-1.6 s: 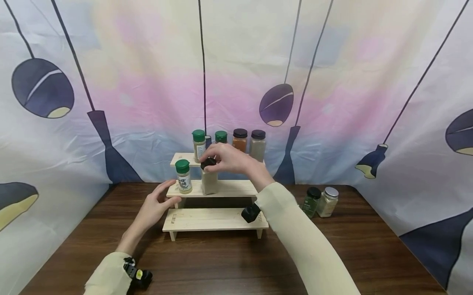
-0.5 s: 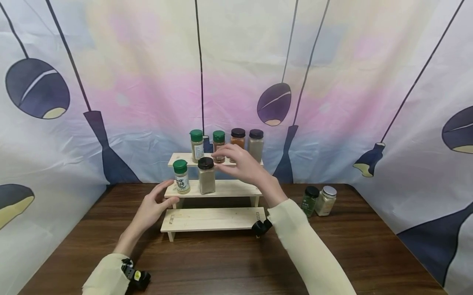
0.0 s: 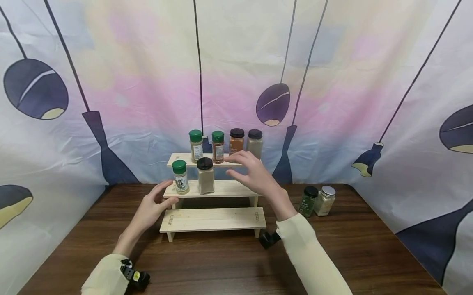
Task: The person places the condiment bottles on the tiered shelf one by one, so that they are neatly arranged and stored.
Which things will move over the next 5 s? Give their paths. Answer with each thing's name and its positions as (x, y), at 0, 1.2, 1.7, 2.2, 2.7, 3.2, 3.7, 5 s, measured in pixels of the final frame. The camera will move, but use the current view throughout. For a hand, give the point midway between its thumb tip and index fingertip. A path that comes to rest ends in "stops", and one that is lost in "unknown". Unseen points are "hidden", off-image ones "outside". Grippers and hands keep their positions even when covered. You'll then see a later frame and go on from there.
right hand: (219, 167) (239, 182) (251, 180) (269, 178) (287, 179) (300, 180) (302, 185) (300, 187)

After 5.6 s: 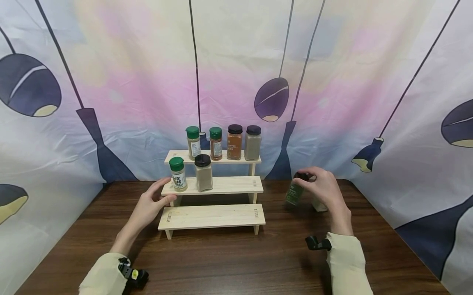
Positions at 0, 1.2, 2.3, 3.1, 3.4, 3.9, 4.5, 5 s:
black-lidded jar of green herbs: (297, 189) (277, 177) (234, 167) (224, 172) stops
right hand: (290, 176) (274, 165) (222, 156) (211, 161) (210, 160) (211, 159) (222, 161) (235, 168)

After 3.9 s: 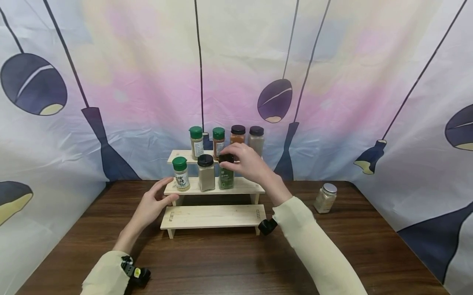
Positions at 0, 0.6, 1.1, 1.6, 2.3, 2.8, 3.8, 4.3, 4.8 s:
right hand: (213, 159) (225, 161) (237, 168) (245, 176) (264, 173) (291, 171) (318, 181) (318, 185) (317, 185)

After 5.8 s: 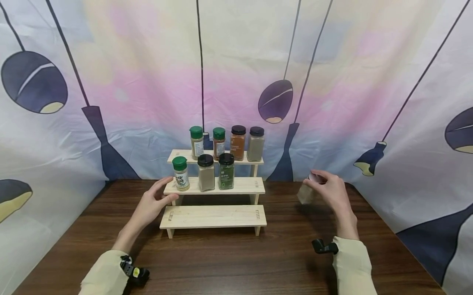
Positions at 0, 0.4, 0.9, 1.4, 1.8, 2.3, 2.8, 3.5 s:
silver-lidded jar of pale powder: (308, 189) (302, 185) (292, 182) (278, 177) (262, 174) (249, 171) stops
right hand: (303, 176) (297, 172) (287, 169) (272, 164) (254, 161) (237, 159) stops

